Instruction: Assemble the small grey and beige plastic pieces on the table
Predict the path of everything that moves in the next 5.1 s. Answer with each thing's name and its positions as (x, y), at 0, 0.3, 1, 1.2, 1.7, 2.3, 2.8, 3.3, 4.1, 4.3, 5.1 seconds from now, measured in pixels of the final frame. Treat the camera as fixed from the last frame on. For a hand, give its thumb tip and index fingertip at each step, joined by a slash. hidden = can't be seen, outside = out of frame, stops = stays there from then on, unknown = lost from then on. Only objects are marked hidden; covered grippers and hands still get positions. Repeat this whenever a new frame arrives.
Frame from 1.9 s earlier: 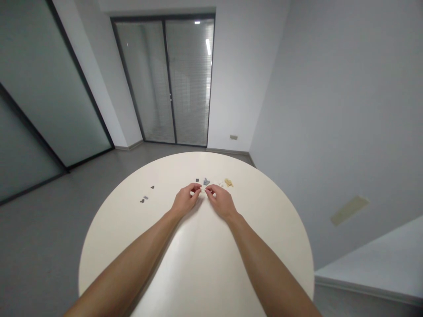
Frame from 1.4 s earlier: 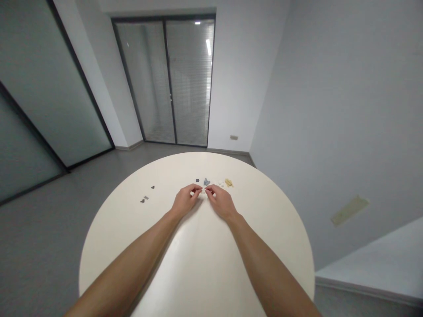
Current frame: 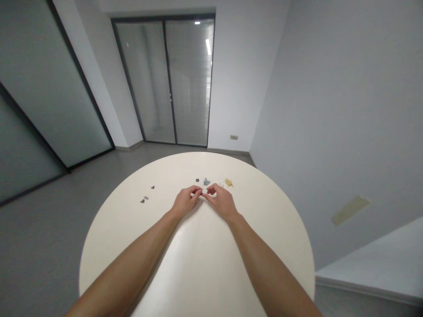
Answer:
small white plastic brick piece: (204, 191) (204, 191) (204, 191) (203, 191) (203, 191) (204, 191) (204, 192) (211, 188) (222, 183) (222, 183) hidden
right hand: (204, 194)/(207, 192) (205, 193)/(207, 190) (206, 193)/(205, 189) (206, 193)/(204, 189) (205, 193)/(205, 187) (205, 194)/(205, 188) (207, 195)/(205, 189) (211, 191)/(211, 187) (222, 184)/(223, 182) stops

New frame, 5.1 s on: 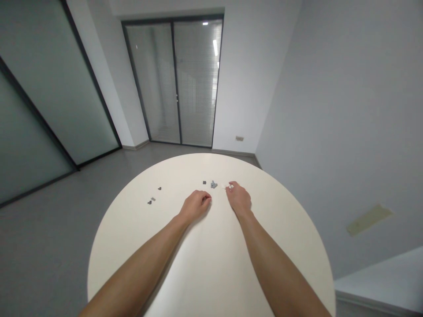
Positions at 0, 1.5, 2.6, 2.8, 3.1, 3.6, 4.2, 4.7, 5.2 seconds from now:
small dark grey plastic brick piece: (149, 203) hidden (204, 199) (204, 199) (207, 200) (210, 200) stops
left hand: (209, 199)/(211, 200) (182, 190)/(170, 185) (199, 195)/(204, 187) (199, 197)/(202, 196) (204, 199)/(207, 199) (207, 200)/(210, 202) stops
right hand: (229, 187)/(230, 184) (221, 197)/(217, 196) (214, 202)/(212, 200) stops

